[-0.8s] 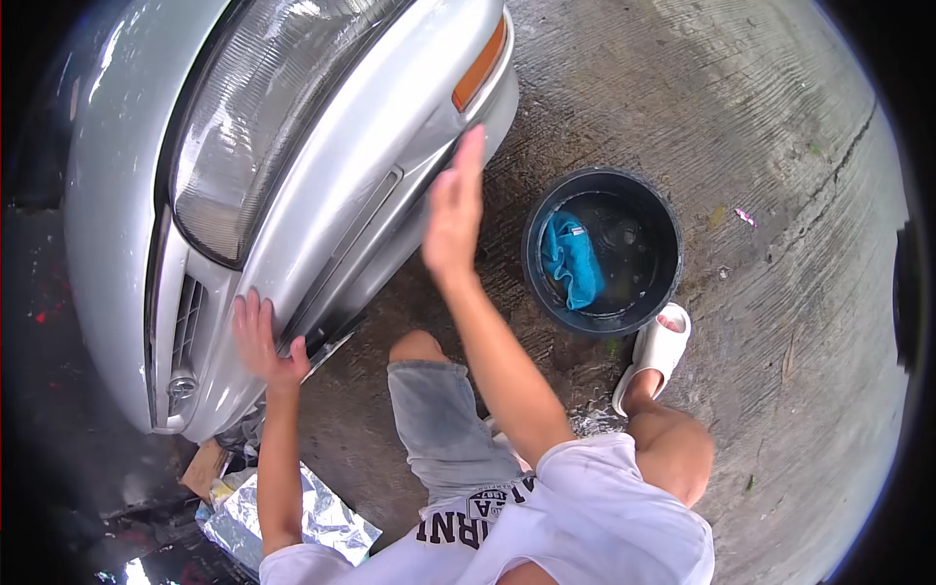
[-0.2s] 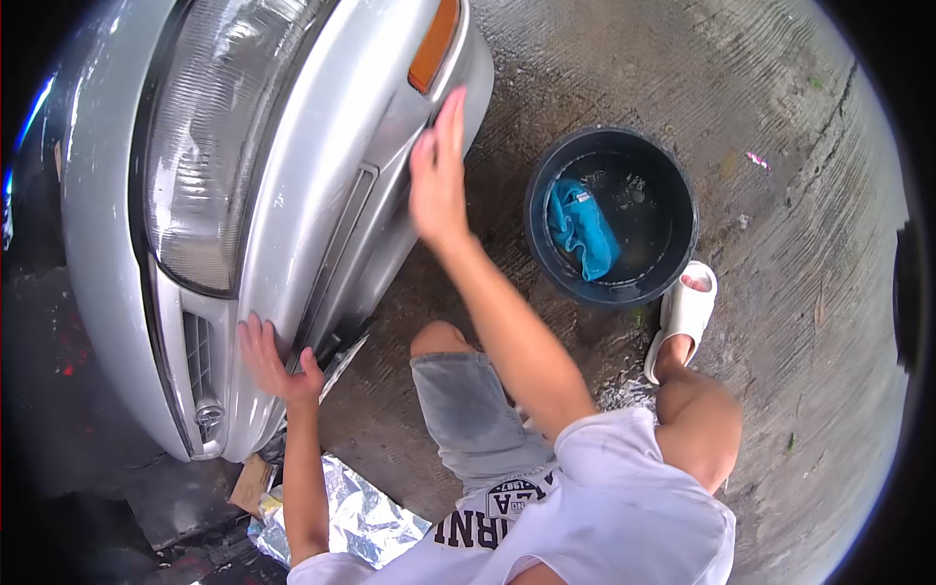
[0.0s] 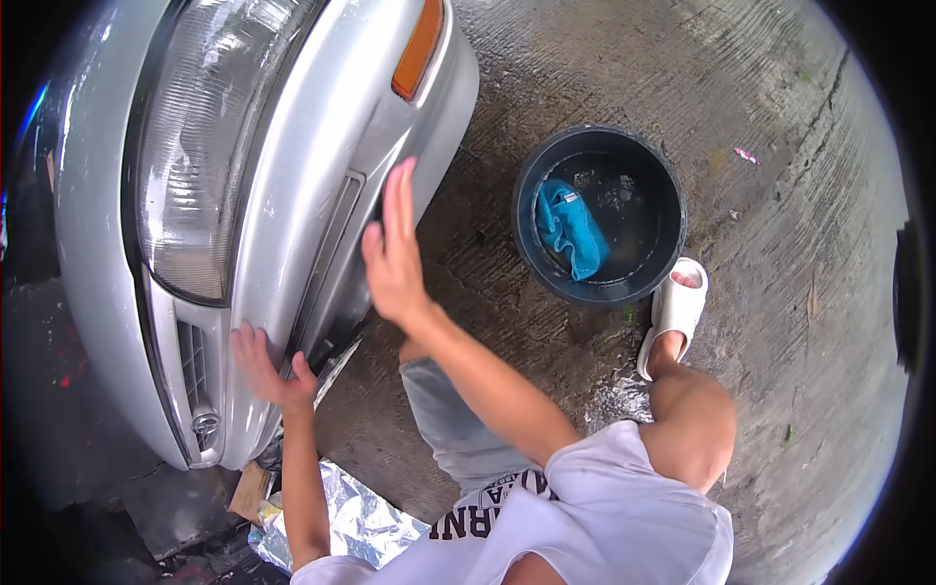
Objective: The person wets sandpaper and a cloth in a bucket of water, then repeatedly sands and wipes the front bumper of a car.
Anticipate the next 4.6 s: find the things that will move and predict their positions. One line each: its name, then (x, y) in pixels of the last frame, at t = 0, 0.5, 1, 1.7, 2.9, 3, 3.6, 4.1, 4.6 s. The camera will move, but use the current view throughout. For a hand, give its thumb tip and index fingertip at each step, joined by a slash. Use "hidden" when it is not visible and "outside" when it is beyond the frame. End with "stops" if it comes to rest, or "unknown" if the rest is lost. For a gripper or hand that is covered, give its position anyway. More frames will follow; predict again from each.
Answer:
dark gray sandpaper sheet: (382, 205) (395, 117) (393, 134) (432, 95) (451, 114) (412, 177) (456, 107) (429, 151) (428, 145)
right hand: (371, 216)/(405, 161) (377, 189)/(386, 124) (372, 169)/(381, 104) (423, 98)/(460, 63) (434, 126)/(458, 99) (396, 193)/(419, 156) (446, 100)/(471, 79) (449, 131)/(447, 111) (431, 137)/(445, 110)

